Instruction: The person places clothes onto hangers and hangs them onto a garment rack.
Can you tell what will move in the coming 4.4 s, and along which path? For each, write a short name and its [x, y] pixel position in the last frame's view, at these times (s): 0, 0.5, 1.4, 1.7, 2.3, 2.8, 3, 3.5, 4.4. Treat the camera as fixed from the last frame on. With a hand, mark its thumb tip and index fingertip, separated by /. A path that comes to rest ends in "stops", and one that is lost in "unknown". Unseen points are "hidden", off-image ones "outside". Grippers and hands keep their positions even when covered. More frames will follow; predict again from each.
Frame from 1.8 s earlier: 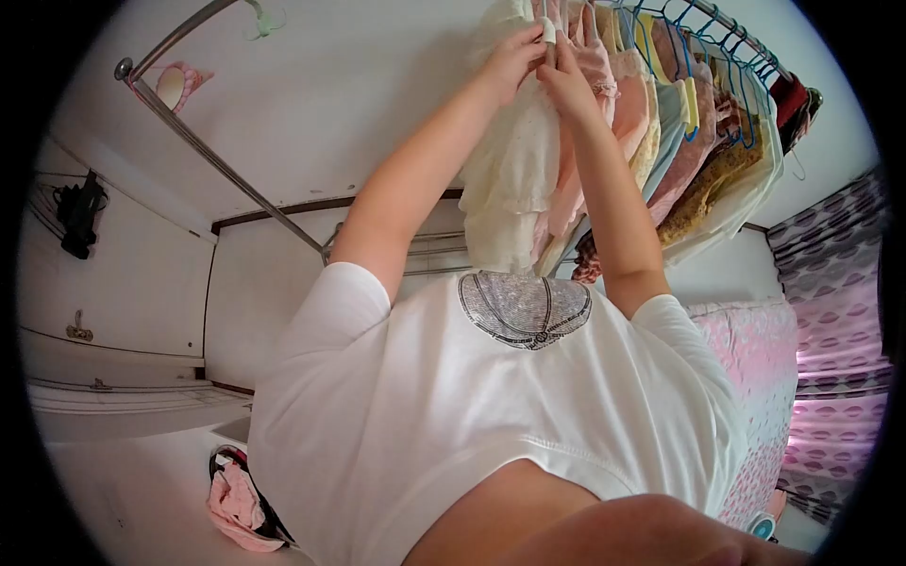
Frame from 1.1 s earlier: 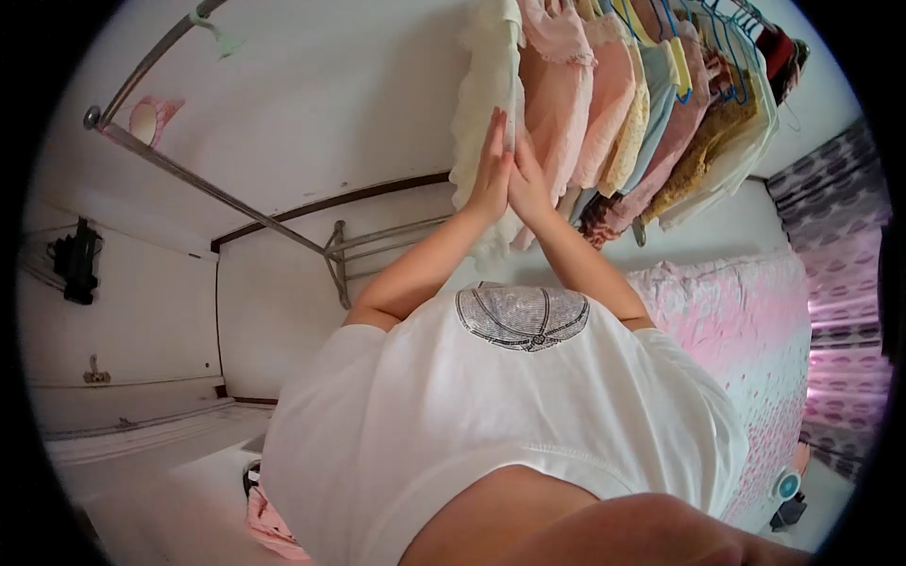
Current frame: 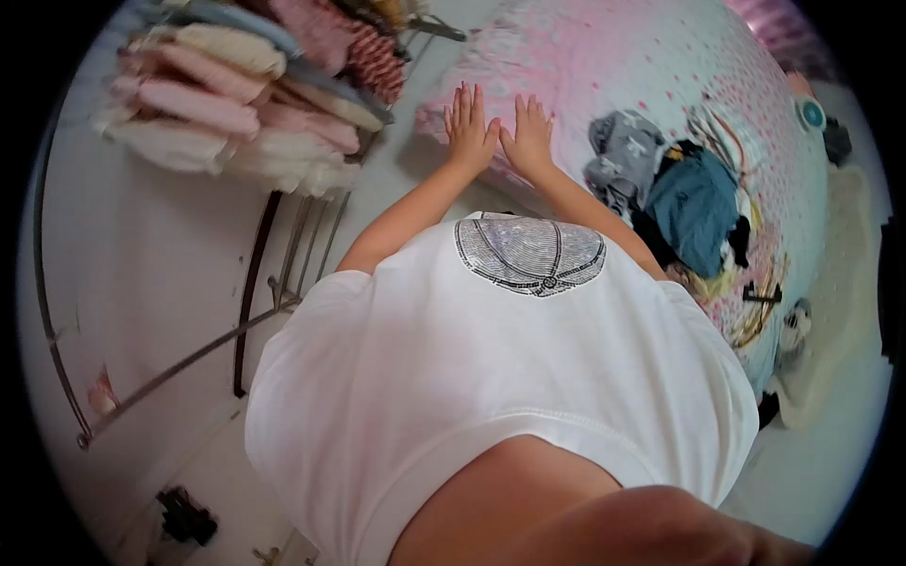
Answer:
pastel checkered dress with pink straps and bow: [725, 139] [725, 139] [725, 139] [725, 139] [725, 139] [725, 139] [725, 139] [724, 143] [758, 164]
left hand: [499, 122]/[477, 88] [592, 152]/[598, 121] [661, 138]/[666, 115] unknown
right hand: [501, 130]/[520, 97] [629, 199]/[653, 187] [696, 211]/[718, 207] [723, 224]/[741, 219] [728, 228]/[746, 227] [739, 204]/[753, 203] [733, 196]/[744, 192] [733, 163]/[739, 158] [772, 203]/[770, 203]

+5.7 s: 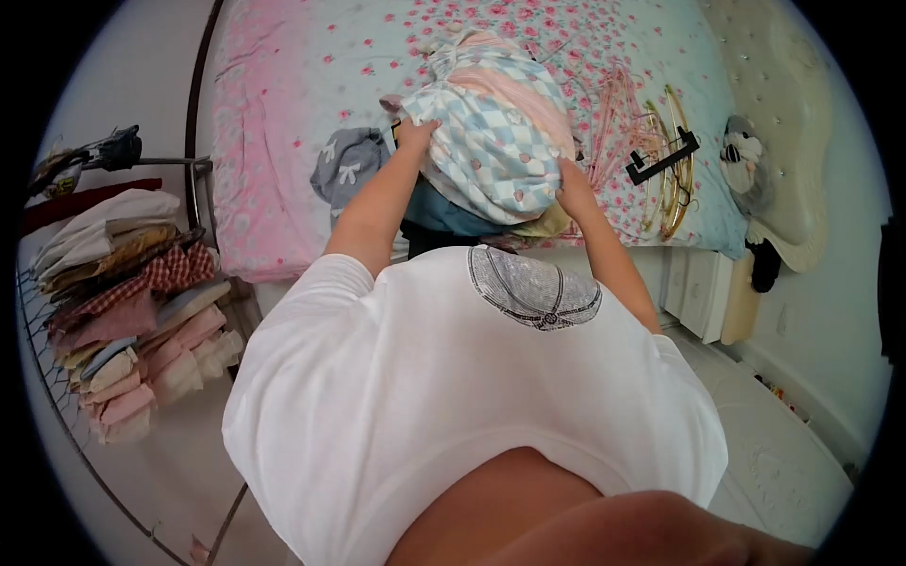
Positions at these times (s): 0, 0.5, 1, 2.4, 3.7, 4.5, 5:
pastel checkered dress with pink straps and bow: [491, 134] [497, 128] [487, 127] [486, 127] [493, 124] [498, 147] [477, 158]
left hand: [434, 120]/[420, 118] [458, 156]/[466, 141] [434, 138]/[437, 119] [448, 153]/[453, 131] [452, 160]/[468, 127] [434, 151]/[434, 133] [420, 173]/[422, 164]
right hand: [555, 185]/[559, 159] [474, 148]/[462, 113] [504, 152]/[488, 138] [520, 159]/[503, 138] [523, 142]/[506, 118] [566, 142]/[564, 129] [567, 169]/[569, 165]

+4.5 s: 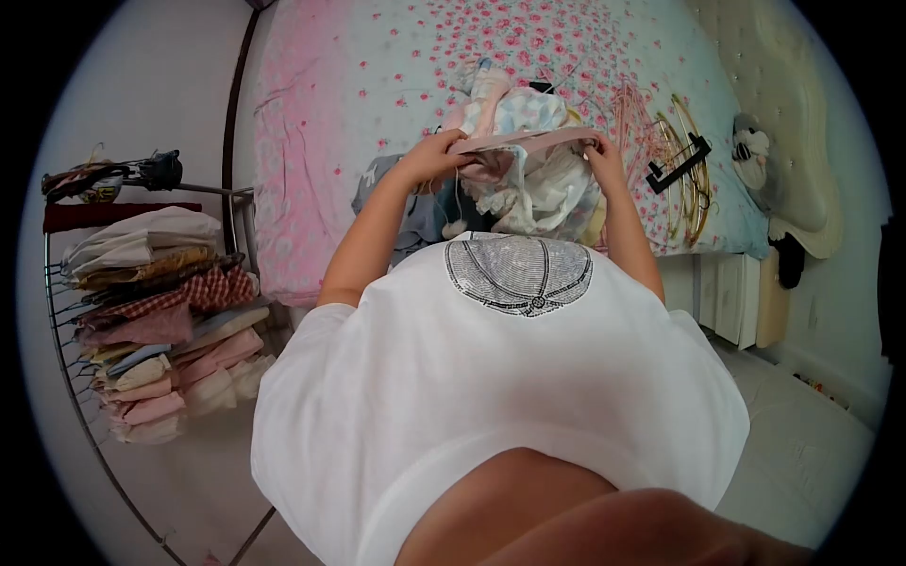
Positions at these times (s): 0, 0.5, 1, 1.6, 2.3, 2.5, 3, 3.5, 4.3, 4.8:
pastel checkered dress with pink straps and bow: [527, 156] [508, 167] [529, 168] [552, 149] [543, 127] [542, 125] [545, 129] [544, 136] [548, 152] [551, 149]
gray wire hanger: hidden hidden hidden [577, 90] [577, 90] [577, 90] [576, 80] [583, 107] [588, 124] [627, 125]
left hand: [471, 159]/[469, 145] [460, 179]/[460, 173] [488, 159]/[481, 160] [533, 140]/[515, 132] [528, 140]/[515, 134] [534, 138]/[520, 132] [537, 140]/[522, 134] [534, 147]/[519, 139] [534, 158]/[518, 151] [535, 157]/[519, 148]
right hand: [585, 147]/[582, 136] [589, 172]/[591, 168] [606, 182]/[602, 176] [624, 160]/[624, 148] [593, 151]/[605, 146] [593, 155]/[603, 153] [602, 112]/[601, 116] [617, 160]/[616, 166] [614, 160]/[617, 174] [639, 125]/[626, 126]

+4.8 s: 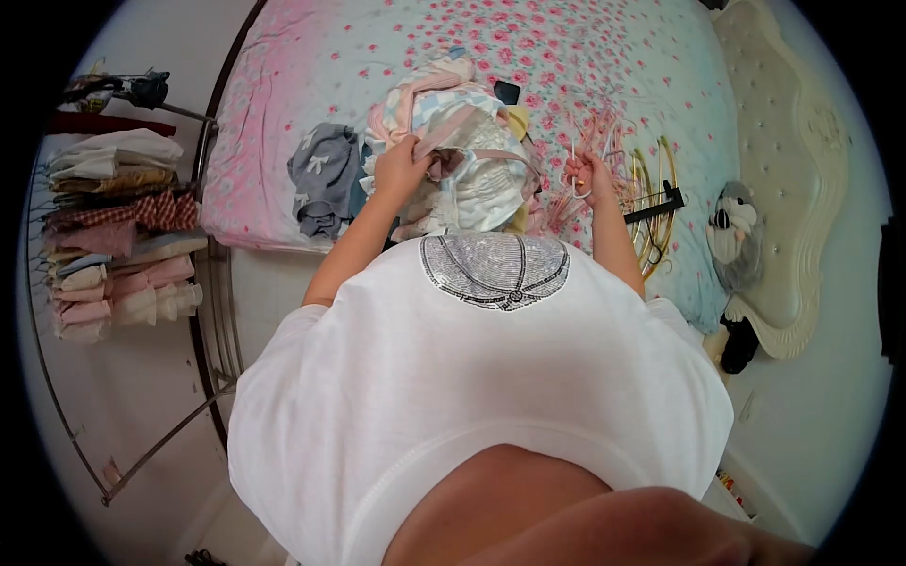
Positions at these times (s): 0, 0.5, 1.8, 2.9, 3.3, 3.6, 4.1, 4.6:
pastel checkered dress with pink straps and bow: [453, 153] [443, 166] [393, 171] [425, 151] [417, 147] [407, 148] [404, 150] [398, 155]
gray wire hanger: [573, 149] [524, 162] [448, 176] [478, 151] [458, 142] [459, 130] [444, 124] [457, 104]
left hand: [430, 158]/[419, 145] [401, 167]/[391, 156] [334, 157]/[336, 147] [361, 108]/[361, 104] [351, 97]/[355, 89] [365, 98]/[363, 87] [375, 104]/[385, 87] [372, 101]/[384, 92]
right hand: [584, 151]/[568, 149] [554, 189]/[529, 191] [483, 232]/[474, 232] [529, 142]/[520, 146] [493, 146]/[492, 153] [495, 136]/[491, 141] [502, 137]/[495, 143] [437, 148]/[456, 130]

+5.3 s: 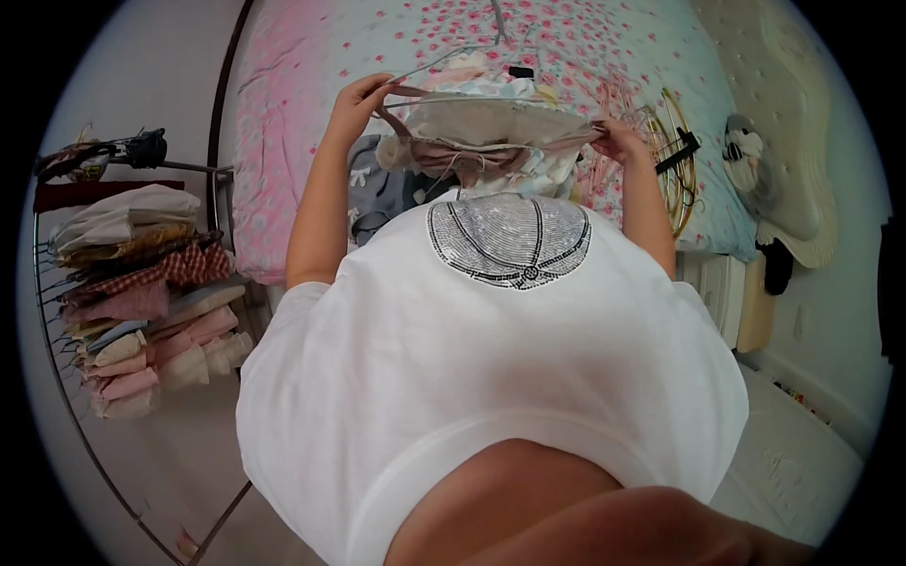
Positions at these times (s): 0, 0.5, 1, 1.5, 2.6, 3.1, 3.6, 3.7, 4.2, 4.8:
pastel checkered dress with pink straps and bow: [488, 139] [486, 134] [482, 128] [478, 127] [499, 107] [409, 113] [431, 127] [445, 130] [453, 140] [419, 134]
gray wire hanger: [495, 71] [479, 80] [491, 103] [488, 77] [579, 24] outside [438, 11] [442, 27] [460, 57] [392, 33]
left hand: [390, 86]/[394, 80] [362, 110]/[368, 103] [390, 107]/[393, 101] [385, 94]/[388, 89] [402, 94]/[400, 89] [267, 115]/[264, 110] [318, 139]/[308, 135] [330, 128]/[323, 123] [370, 95]/[366, 91] [303, 93]/[302, 97]
right hand: [596, 120]/[591, 123] [613, 102]/[617, 111] [608, 93]/[602, 93] [578, 111]/[583, 100] [657, 86]/[652, 91] [569, 29]/[568, 38] [546, 19]/[548, 25] [552, 35]/[557, 41] [558, 57]/[564, 59] [485, 176]/[503, 130]

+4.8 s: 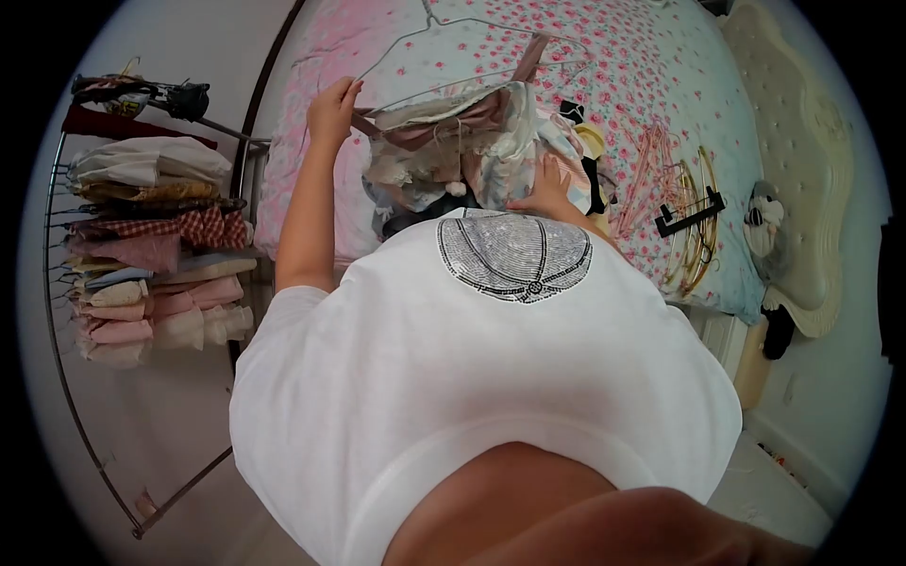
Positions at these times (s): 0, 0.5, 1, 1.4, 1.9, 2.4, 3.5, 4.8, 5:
pastel checkered dress with pink straps and bow: [460, 149] [493, 131] [511, 138] [497, 146] [509, 135] [520, 134] [501, 164] [554, 169] [548, 164]
gray wire hanger: [453, 45] [410, 35] [429, 34] [477, 33] [457, 25] [484, 16] [518, 95] [668, 114] [639, 127]
left hand: [358, 85]/[355, 88] [337, 85]/[341, 89] [352, 81]/[354, 85] [386, 83]/[386, 89] [372, 76]/[373, 81] [386, 66]/[387, 69] [429, 109]/[428, 109] [440, 135]/[442, 120] [410, 125]/[415, 109]
right hand: [514, 202]/[539, 160] [616, 118]/[616, 104] [624, 125]/[617, 113] [556, 162]/[599, 125] [593, 117]/[592, 102] [637, 131]/[628, 107] [573, 125]/[584, 90] [714, 140]/[707, 149] [684, 142]/[679, 148]

